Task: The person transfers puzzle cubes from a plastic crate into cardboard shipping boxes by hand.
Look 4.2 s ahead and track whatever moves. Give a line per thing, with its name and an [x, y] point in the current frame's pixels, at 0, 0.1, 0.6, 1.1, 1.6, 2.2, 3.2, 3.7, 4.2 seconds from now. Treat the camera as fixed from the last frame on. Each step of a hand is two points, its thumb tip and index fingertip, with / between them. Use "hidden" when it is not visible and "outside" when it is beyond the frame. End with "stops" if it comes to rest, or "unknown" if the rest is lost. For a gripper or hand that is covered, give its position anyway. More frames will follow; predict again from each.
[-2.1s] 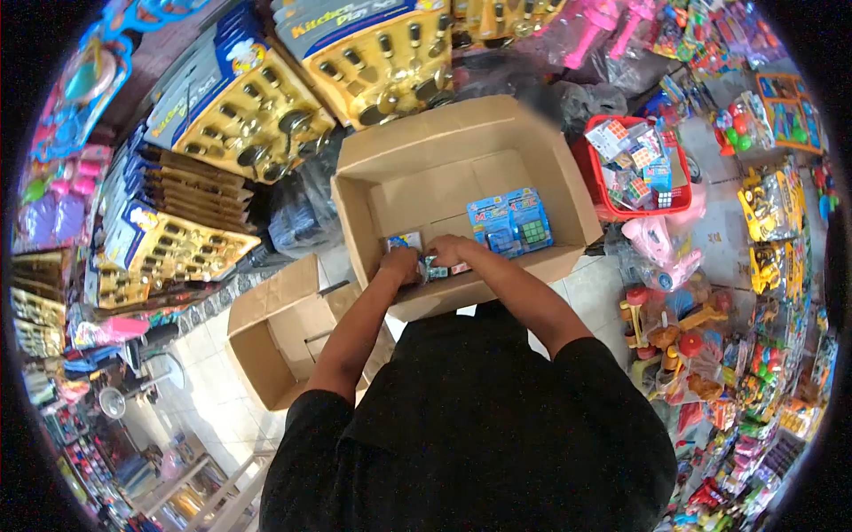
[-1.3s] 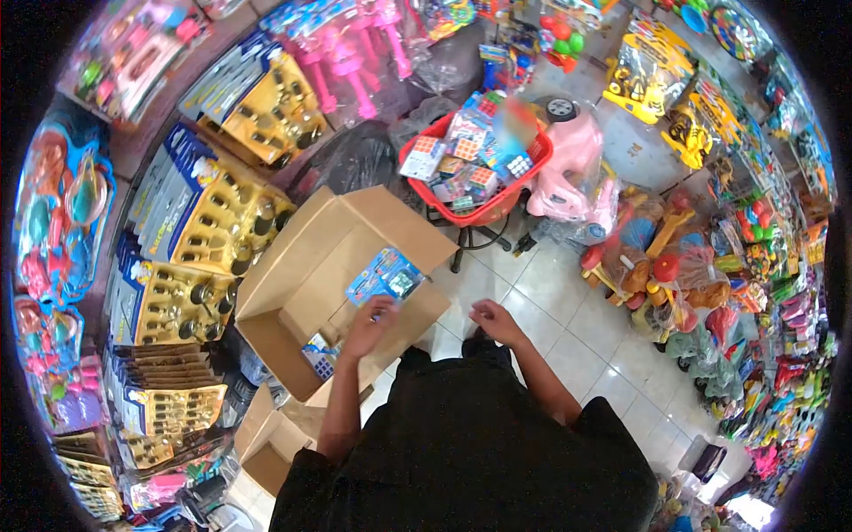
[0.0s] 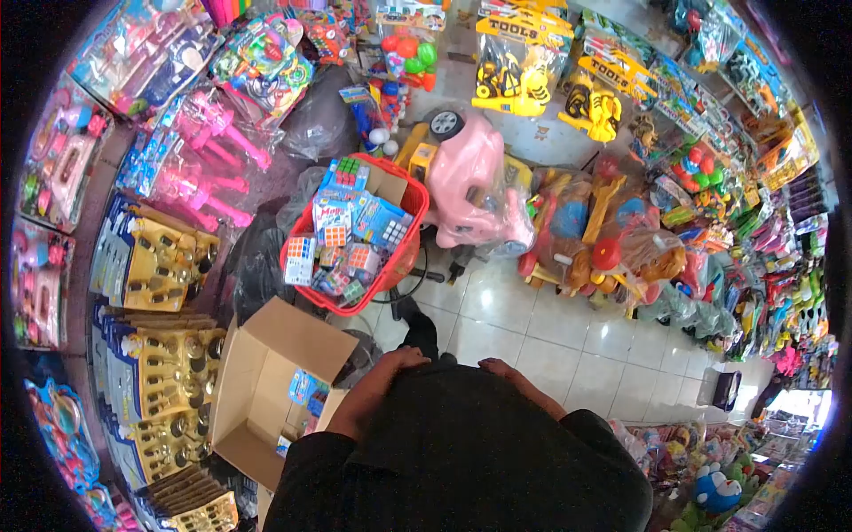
blue carded pack with green cube: [345, 177] [345, 177] [345, 177] [345, 177] [346, 174] [336, 189] [311, 233] [334, 210] [423, 199]
blue carded pack with white cube: [383, 223] [383, 223] [383, 223] [383, 223] [383, 223] [383, 223] [371, 215] [392, 171] [436, 198]
left hand: [430, 362]/[420, 360] [430, 351]/[418, 354] [420, 295]/[421, 301] [325, 200]/[319, 199] [325, 184]/[316, 182] [362, 194]/[330, 185] [317, 243]/[305, 236] [338, 224]/[317, 216] [423, 217]/[408, 194]
right hand: [481, 374]/[474, 366] [476, 356]/[473, 352] [442, 296]/[445, 296] [381, 194]/[378, 192] [349, 171]/[351, 148] [363, 174]/[368, 181] [387, 230]/[388, 204] [408, 170]/[408, 162] [455, 202]/[460, 185]

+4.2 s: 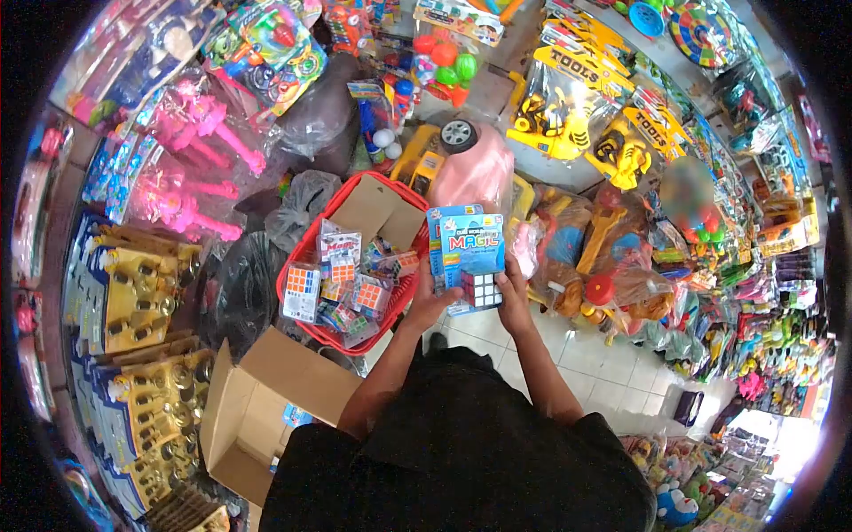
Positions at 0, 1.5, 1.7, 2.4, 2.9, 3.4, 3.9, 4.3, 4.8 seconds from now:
blue carded pack with green cube: [450, 247] [307, 370] [315, 369] [357, 377] [298, 439] [271, 444] [273, 446] [274, 429] [270, 439]
blue carded pack with white cube: [474, 261] [316, 367] [325, 367] [380, 371] [300, 433] [275, 439] [276, 442] [278, 414] [275, 420]
white Magic pack with orange cube: [341, 258] [341, 253] [366, 263] [419, 372] [305, 430] [257, 436] [269, 430] [265, 404] [274, 385]
left hand: [463, 287]/[442, 250] [314, 402]/[303, 383] [321, 400]/[310, 380] [379, 401]/[360, 385] [298, 463]/[283, 449] [261, 456]/[268, 448] [271, 461]/[272, 460] [276, 433]/[273, 433] [276, 439]/[259, 429]
right hand: [497, 273]/[500, 248] [355, 261]/[365, 254] [386, 269]/[390, 266] [435, 385]/[424, 351] [318, 448]/[303, 435] [250, 445]/[255, 444] [255, 441]/[266, 440] [255, 423]/[259, 415] [263, 413]/[272, 397]

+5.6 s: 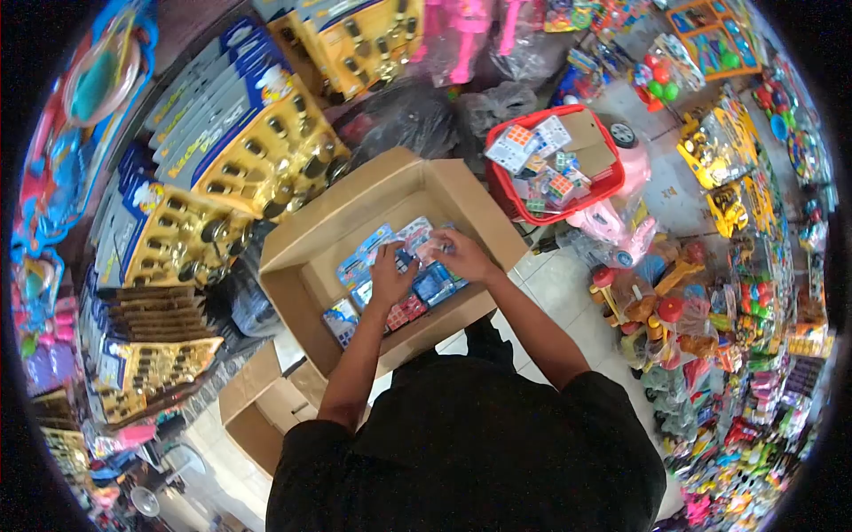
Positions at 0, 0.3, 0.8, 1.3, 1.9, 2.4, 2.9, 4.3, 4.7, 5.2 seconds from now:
white blister pack with orange cube: [513, 146] [513, 146] [513, 146] [513, 146] [513, 146] [514, 143] [568, 147] [522, 140] [545, 137] [508, 145]
clear Magic pack with orange cube: [559, 186] [559, 186] [559, 186] [559, 186] [559, 186] [559, 186] [559, 186] [594, 150] [568, 133] [517, 140]
left hand: [415, 262]/[403, 246] [510, 298]/[507, 287] [513, 333]/[499, 328] [539, 317]/[531, 314] [594, 226]/[589, 224] [532, 151]/[516, 129] [588, 158]/[584, 129] [534, 138]/[526, 135] [563, 140]/[553, 133] [516, 149]/[516, 140]
right hand: [434, 254]/[436, 236] [530, 278]/[528, 276] [538, 336]/[532, 338] [553, 344]/[546, 344] [579, 288]/[573, 287] [594, 165]/[586, 166] [583, 144]/[574, 138] [608, 158]/[602, 146] [588, 152]/[593, 121] [545, 174]/[544, 153]

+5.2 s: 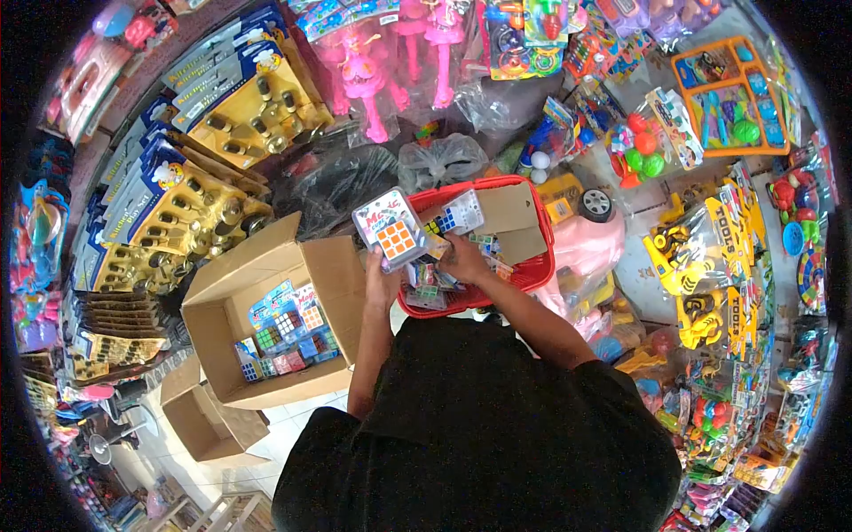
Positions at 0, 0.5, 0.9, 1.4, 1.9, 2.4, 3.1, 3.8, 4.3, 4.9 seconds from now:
white blister pack with orange cube: [386, 233] [400, 234] [470, 242] [502, 287] [483, 377] [414, 392] [244, 357] [235, 316] stops
clear Magic pack with orange cube: [391, 230] [406, 231] [481, 239] [515, 288] [492, 381] [425, 394] [256, 360] [237, 317] [233, 317] [254, 308]
small bagged yellow-faced cube: [437, 247] [478, 225] [493, 256] [534, 323] [504, 407] [443, 430] [250, 388] [217, 315] [218, 309] [246, 296]
left hand: [373, 247]/[388, 231] [389, 244]/[399, 231] [469, 257]/[462, 236] [501, 304]/[498, 280] [476, 387]/[479, 368] [398, 402]/[405, 388] [237, 376]/[239, 358] [223, 315]/[232, 309] [209, 316]/[217, 313] [225, 307]/[230, 303]
right hand: [440, 262]/[447, 236] [477, 248]/[488, 227] [488, 282]/[505, 242] [531, 337]/[558, 305] [505, 421]/[521, 391] [445, 445]/[458, 396] [251, 402]/[257, 364] [219, 321]/[223, 317] [220, 311]/[222, 312] [245, 302]/[251, 303]

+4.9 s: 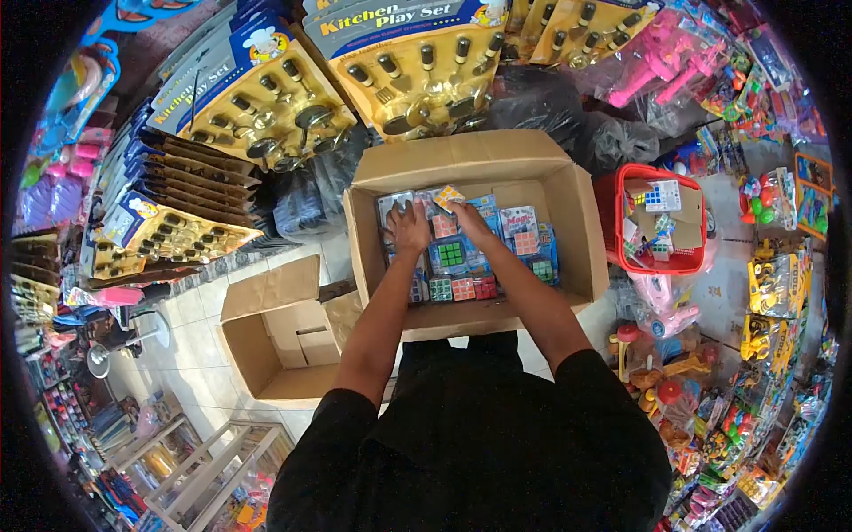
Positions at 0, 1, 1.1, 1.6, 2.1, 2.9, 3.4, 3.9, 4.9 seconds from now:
small bagged yellow-faced cube: [449, 198] [483, 214] stops
white blister pack with blue cube: [662, 196] [662, 196] [662, 196] [662, 196] [662, 196] [662, 196] [662, 196] [662, 196] [641, 235]
left hand: [419, 204]/[410, 201] [505, 285]/[505, 272] [526, 319]/[528, 308] [543, 372]/[545, 359] [533, 372]/[525, 363] [615, 333]/[604, 325] [674, 250]/[670, 249] [665, 230]/[660, 229] [653, 251]/[642, 237]
right hand: [450, 204]/[446, 209] [534, 274]/[537, 263] [555, 311]/[556, 306] [520, 367]/[519, 367] [559, 386]/[555, 386] [579, 358]/[576, 356] [687, 273]/[679, 270] [678, 208]/[675, 209] [667, 222]/[659, 215]

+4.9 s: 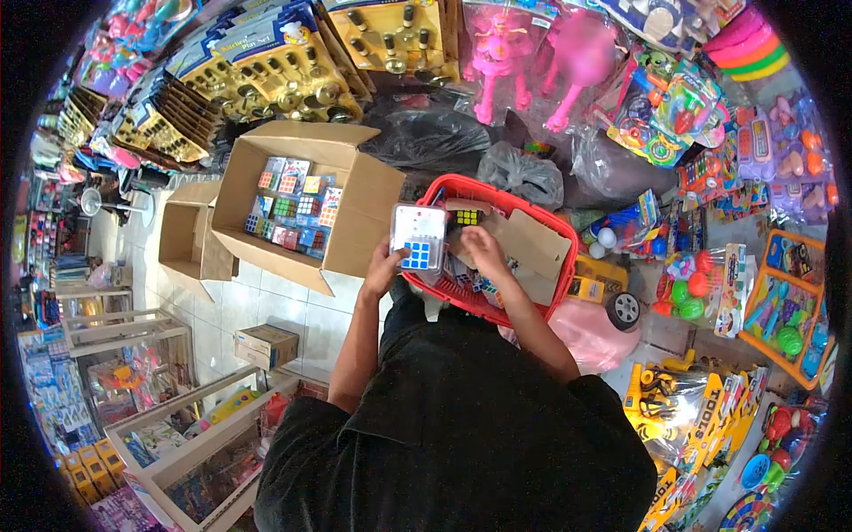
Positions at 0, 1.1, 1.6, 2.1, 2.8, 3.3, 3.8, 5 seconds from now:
white blister pack with blue cube: [418, 239] [445, 190] [494, 219] [523, 257] [551, 293] [530, 232] [524, 218] hidden
small bagged cube with blue label: hidden [478, 246] [499, 250] [509, 281] [528, 293] [515, 235] [510, 226] hidden
blue carded cube pack with brown back: [532, 281] [532, 281] [532, 281] [532, 281] [533, 285] [534, 288] [556, 292] [529, 242]
left hand: [406, 250]/[407, 236] [434, 190]/[441, 180] [479, 222]/[486, 212] [504, 269]/[520, 250] [531, 293]/[548, 282] [513, 231]/[525, 221] [507, 222]/[518, 208] [497, 245]/[511, 222]
right hand: [463, 238]/[463, 231] [479, 239]/[490, 240] [489, 243]/[518, 245] [491, 278]/[537, 277] [536, 361]/[546, 363] [518, 297]/[540, 301] [553, 312]/[566, 307] [517, 280]/[517, 278]

